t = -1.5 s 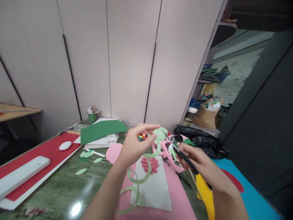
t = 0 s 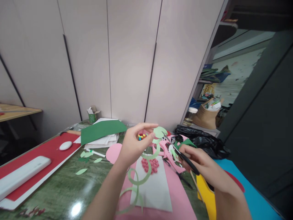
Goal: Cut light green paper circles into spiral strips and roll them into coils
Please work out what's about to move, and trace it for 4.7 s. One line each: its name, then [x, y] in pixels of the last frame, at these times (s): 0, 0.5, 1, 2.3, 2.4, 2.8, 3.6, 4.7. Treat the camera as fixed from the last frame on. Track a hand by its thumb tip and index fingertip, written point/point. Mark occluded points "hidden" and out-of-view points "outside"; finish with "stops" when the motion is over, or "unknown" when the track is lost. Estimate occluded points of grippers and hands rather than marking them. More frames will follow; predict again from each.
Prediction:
black-handled scissors: [180, 153] [177, 152] [178, 153] [179, 154] [179, 154] [179, 155] [181, 160] [167, 150]
light green paper spiral: [144, 168] [144, 167] [143, 168] [151, 172] [150, 172] [150, 172] [147, 171] [145, 171]
left hand: [154, 134]/[157, 128] [154, 134]/[158, 128] [152, 134]/[161, 129] [153, 135]/[160, 129] [154, 136]/[161, 130] [153, 135]/[162, 132] [152, 135]/[160, 130] [147, 129]/[152, 127]
right hand: [179, 154]/[187, 165] [175, 153]/[181, 162] [177, 154]/[186, 163] [178, 155]/[186, 165] [178, 154]/[186, 165] [179, 156]/[188, 167] [180, 158]/[187, 166] [169, 154]/[170, 150]

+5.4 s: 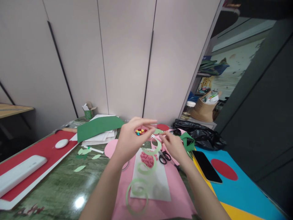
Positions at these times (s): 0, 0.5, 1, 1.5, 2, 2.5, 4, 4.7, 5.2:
light green paper spiral: [146, 168] [158, 177] [160, 176] [144, 180] [144, 177] [146, 177] [148, 175] stops
left hand: [153, 129]/[157, 123] [164, 144]/[175, 148] [165, 144]/[158, 133] [153, 161]/[150, 157] [149, 160]/[147, 155] [150, 164]/[150, 161] [150, 165]/[149, 158] [147, 174]/[154, 159] [148, 170]/[156, 165]
right hand: [161, 136]/[160, 138] [178, 137]/[169, 138] [173, 139]/[170, 134] [157, 161]/[155, 159] [156, 163]/[154, 159] [153, 165]/[152, 168] [156, 161]/[154, 159] [156, 163]/[156, 164] [155, 163]/[155, 157]

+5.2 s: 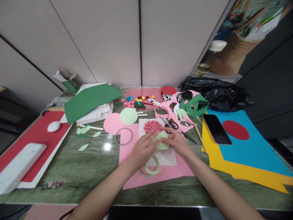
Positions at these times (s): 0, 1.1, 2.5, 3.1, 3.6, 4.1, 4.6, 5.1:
light green paper spiral: [156, 150] [152, 144] [156, 148] [149, 135] [156, 138] [159, 146] stops
left hand: [152, 145]/[162, 141] [151, 137]/[153, 136] [155, 141]/[157, 136] [146, 133]/[146, 131] [150, 136]/[153, 133] [154, 142]/[157, 139] [157, 148]/[158, 145] [149, 137]/[155, 141]
right hand: [160, 139]/[160, 130] [160, 140]/[161, 142] [160, 138]/[159, 135] [154, 155]/[148, 158] [165, 132]/[163, 132] [161, 140]/[162, 140] [166, 138]/[164, 142] [161, 143]/[159, 141]

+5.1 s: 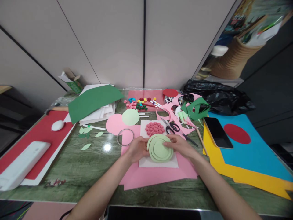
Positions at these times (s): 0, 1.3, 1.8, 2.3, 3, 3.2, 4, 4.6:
light green paper spiral: [160, 149] [156, 152] [160, 159] [158, 154] [159, 152] [157, 154] stops
left hand: [151, 138]/[157, 142] [157, 144]/[160, 147] [157, 158]/[162, 155] [158, 154]/[162, 151] [154, 155]/[157, 142] [151, 150]/[152, 139] [135, 144]/[135, 143] [129, 143]/[134, 136]
right hand: [163, 145]/[161, 143] [156, 158]/[153, 149] [165, 137]/[157, 142] [162, 146]/[157, 142] [163, 147]/[160, 142] [163, 147]/[160, 143] [161, 152]/[161, 153] [162, 146]/[162, 148]

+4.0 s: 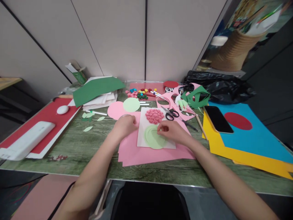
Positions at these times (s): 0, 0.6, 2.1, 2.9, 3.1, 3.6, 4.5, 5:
light green paper spiral: [155, 136] [155, 135] [154, 134] [154, 132] [155, 130] stops
thin tape ring: [127, 122] [128, 117] [141, 124] stops
left hand: [134, 126]/[134, 126] [129, 124]/[134, 119] [149, 133]/[148, 128] [149, 127]/[149, 127] [153, 124]/[155, 124] [154, 125]/[154, 128] [155, 127]/[154, 127] [153, 124]/[152, 126]
right hand: [160, 132]/[160, 133] [161, 128]/[160, 130] [157, 136]/[155, 134] [158, 131]/[157, 130] [158, 123]/[160, 122] [160, 122]/[160, 119] [159, 123]/[160, 126] [174, 114]/[175, 113]

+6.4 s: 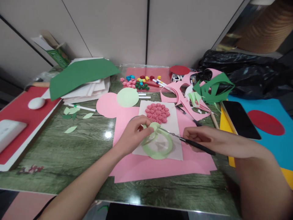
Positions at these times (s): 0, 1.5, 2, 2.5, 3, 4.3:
black-handled scissors: [185, 141] [183, 142] [183, 141] [183, 142] [182, 142] [188, 113]
left hand: [153, 128]/[151, 133] [158, 133]/[154, 137] [156, 132]/[154, 135] [154, 131]/[153, 135] [154, 131]/[153, 135] [161, 135]/[162, 133]
right hand: [187, 143]/[190, 149] [183, 143]/[187, 151] [184, 141]/[189, 151] [185, 141]/[190, 151] [185, 144]/[192, 150] [172, 129]/[169, 128]

